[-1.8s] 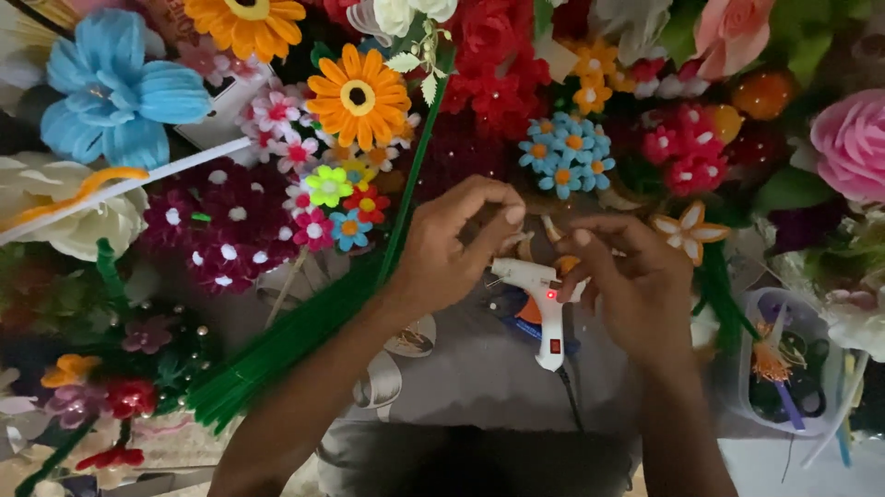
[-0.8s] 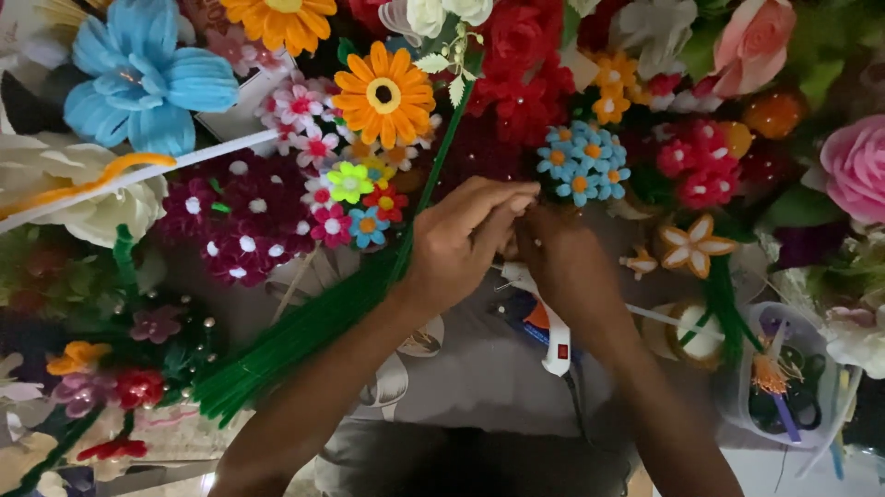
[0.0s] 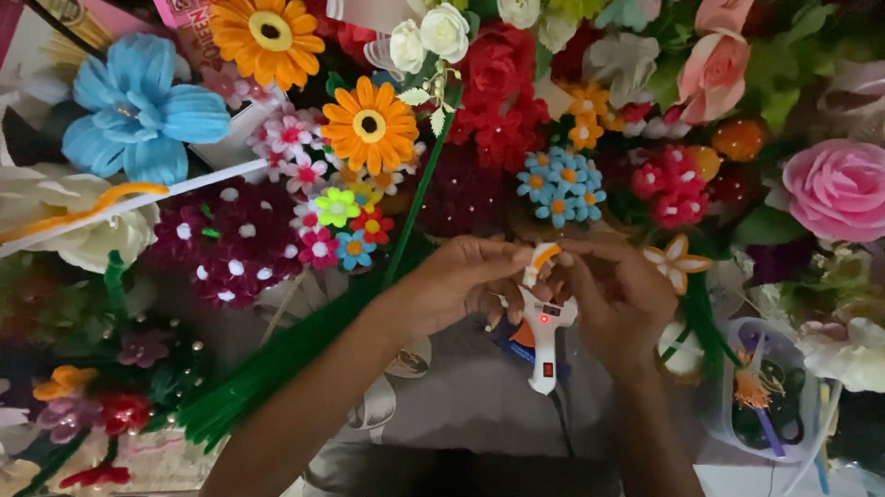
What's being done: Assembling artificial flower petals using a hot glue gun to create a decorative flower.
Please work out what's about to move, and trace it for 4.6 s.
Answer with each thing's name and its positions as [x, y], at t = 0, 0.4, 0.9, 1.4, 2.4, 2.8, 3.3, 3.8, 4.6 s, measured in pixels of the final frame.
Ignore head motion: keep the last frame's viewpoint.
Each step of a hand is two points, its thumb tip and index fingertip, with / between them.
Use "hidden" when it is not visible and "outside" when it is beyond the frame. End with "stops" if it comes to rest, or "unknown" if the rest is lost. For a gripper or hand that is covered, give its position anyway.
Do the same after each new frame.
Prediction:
white hot glue gun: [545, 323] [545, 323] [545, 323] [545, 323] [545, 323] [545, 323] [545, 323] [540, 319] [646, 337]
orange-edged white petal: [541, 261] [531, 241] [536, 236] [541, 238] [555, 254] [561, 257] [553, 248] [529, 236] [516, 212]
left hand: [520, 262]/[543, 262] [510, 246]/[527, 247] [528, 251]/[533, 244] [535, 250]/[538, 249] [540, 254]/[555, 259] [547, 268]/[556, 257] [532, 243]/[549, 248] [518, 246]/[522, 253] [507, 233]/[509, 226]
right hand: [563, 255]/[563, 244] [552, 260]/[560, 240] [558, 258]/[553, 250] [574, 255]/[564, 252] [564, 246]/[553, 251] [574, 239]/[564, 251] [576, 265]/[575, 261] [533, 357]/[552, 367] [608, 348]/[586, 387]

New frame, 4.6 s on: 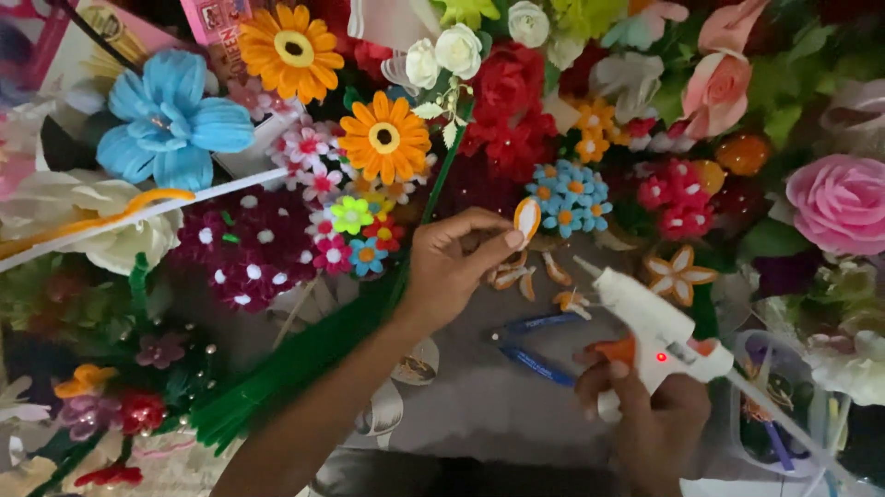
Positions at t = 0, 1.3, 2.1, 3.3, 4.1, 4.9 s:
white hot glue gun: [653, 342] [637, 235] [636, 246] [643, 261] [611, 286] [611, 283]
orange-edged white petal: [526, 220] [565, 263] [562, 266] [520, 219] stops
left hand: [516, 240]/[518, 233] [554, 278]/[558, 274] [561, 285]/[554, 275] [519, 239]/[522, 234] [511, 231]/[517, 224] [513, 234]/[518, 224]
right hand: [616, 355]/[593, 393] [570, 243]/[601, 286] [565, 256]/[598, 301] [635, 279]/[679, 250] [595, 291]/[576, 291] [594, 289]/[574, 296]

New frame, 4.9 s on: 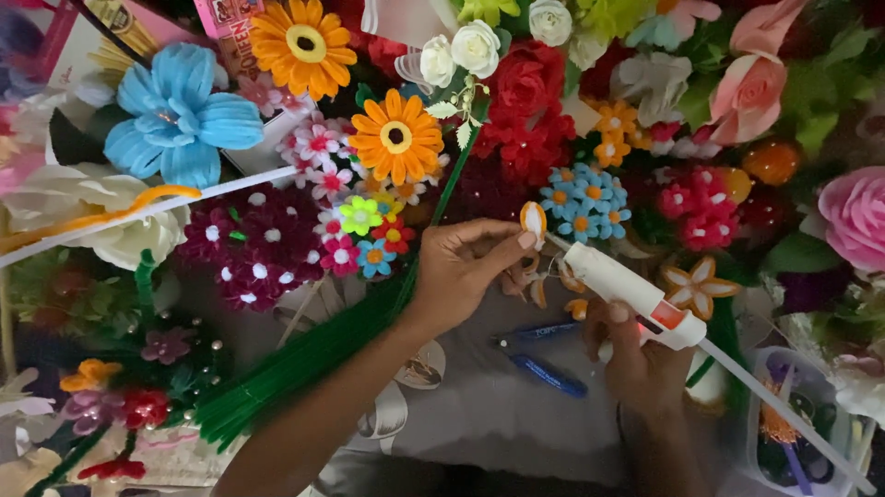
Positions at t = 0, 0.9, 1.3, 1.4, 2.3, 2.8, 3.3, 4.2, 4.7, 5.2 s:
white hot glue gun: [631, 300] [627, 301] [624, 303] [624, 303] [615, 301] [565, 337] [550, 349] [544, 345] [542, 352] [550, 353]
right hand: [611, 303]/[589, 308] [607, 306]/[591, 319] [606, 306]/[591, 324] [603, 305]/[588, 316] [599, 304]/[589, 335] [542, 336]/[540, 389] [534, 345]/[524, 382] [529, 326]/[542, 393] [545, 338]/[579, 404] [542, 296]/[551, 291]

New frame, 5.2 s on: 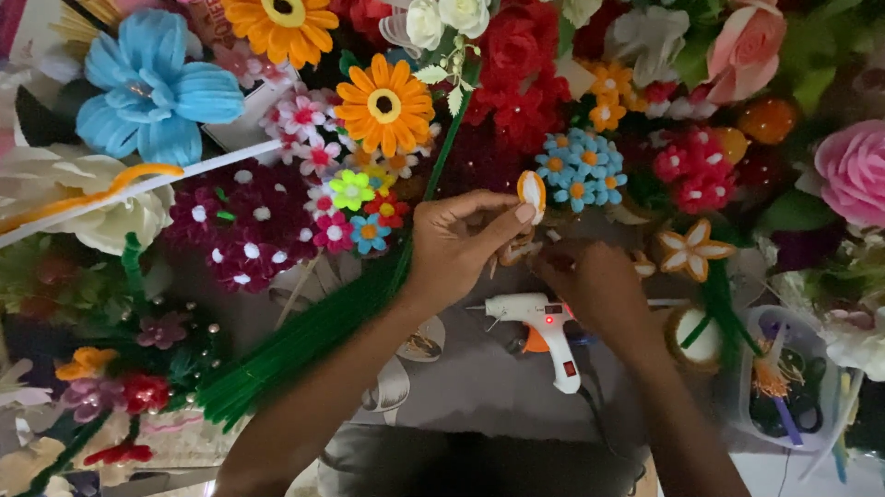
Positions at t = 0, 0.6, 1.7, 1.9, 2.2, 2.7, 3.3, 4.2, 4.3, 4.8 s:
orange-edged white petal: [531, 195] [548, 216] [547, 217] [546, 215] [548, 219] [556, 224] [560, 230] [543, 207] stops
orange-edged white petal: [550, 257] [573, 250] [576, 232] [577, 230] [593, 215] [595, 209] [599, 204] [580, 219] [577, 216] [574, 205]
left hand: [535, 218]/[532, 210] [545, 228]/[544, 227] [539, 231]/[545, 219] [540, 231]/[545, 221] [544, 233]/[545, 222] [556, 243]/[555, 231] [557, 245]/[556, 236] [550, 228]/[545, 219] [552, 227]/[546, 219] [549, 218]/[543, 210]
right hand: [537, 265]/[546, 260] [595, 240]/[585, 239] [573, 243]/[569, 225] [574, 244]/[572, 235] [600, 220]/[587, 219] [586, 224]/[590, 220] [588, 217]/[588, 221] [569, 237]/[578, 231] [563, 238]/[574, 230] [564, 224]/[572, 221]

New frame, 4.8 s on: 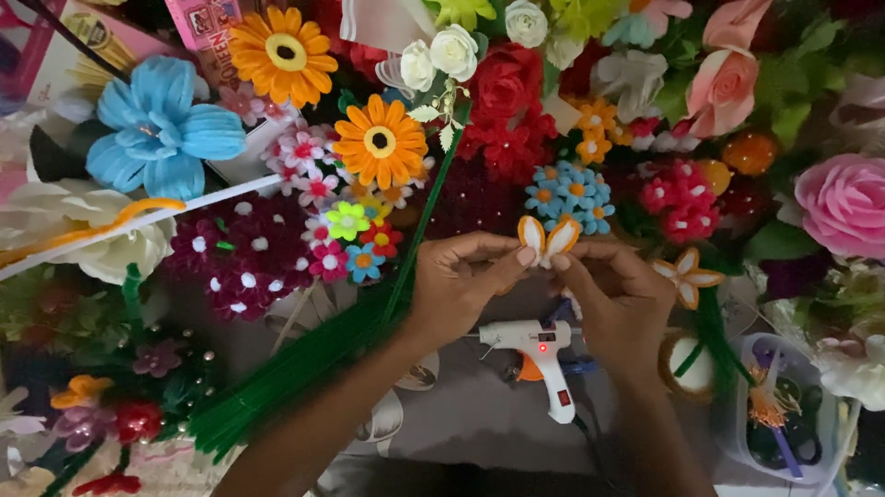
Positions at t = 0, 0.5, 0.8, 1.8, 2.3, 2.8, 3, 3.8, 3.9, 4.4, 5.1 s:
left hand: [537, 250]/[532, 242] [526, 240]/[537, 243] [537, 256]/[533, 246] [540, 259]/[539, 251] [542, 260]/[540, 251] [535, 252]/[544, 257] [544, 263]/[540, 248] [544, 264]/[543, 255] stops

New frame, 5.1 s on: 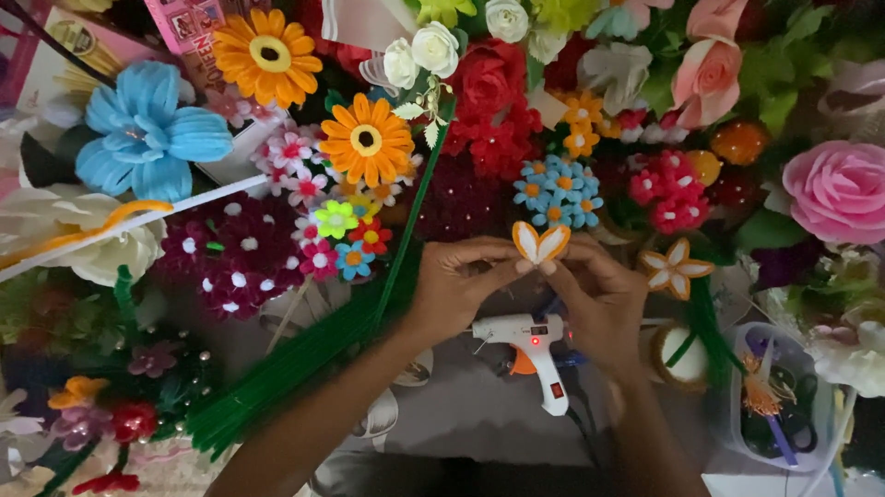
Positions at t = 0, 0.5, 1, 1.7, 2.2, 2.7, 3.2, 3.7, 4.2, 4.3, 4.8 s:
orange-edged white petal: [524, 240] [524, 242] [523, 242] [522, 242] [524, 237] [526, 239] [525, 255] [518, 249] [502, 234] stops
orange-edged white petal: [552, 243] [552, 245] [551, 243] [551, 243] [552, 239] [554, 236] [542, 241] [545, 240] [530, 228] [531, 232] [526, 235]
left hand: [531, 263]/[530, 253] [533, 262]/[532, 255] [531, 265]/[529, 256] [531, 263]/[529, 253] [533, 255]/[531, 249] [536, 261]/[537, 253] [519, 249]/[526, 256] [514, 251]/[521, 260] [500, 241]/[505, 246] [495, 242]/[505, 250] [493, 240]/[503, 241]
right hand: [540, 259]/[541, 255] [540, 260]/[542, 259] [537, 261]/[539, 260] [538, 259]/[541, 256] [544, 261]/[544, 258] [547, 258]/[550, 252] [544, 261]/[545, 258] [541, 258]/[542, 255] [553, 320]/[571, 318] [546, 360]/[562, 356] [539, 382]/[548, 364]

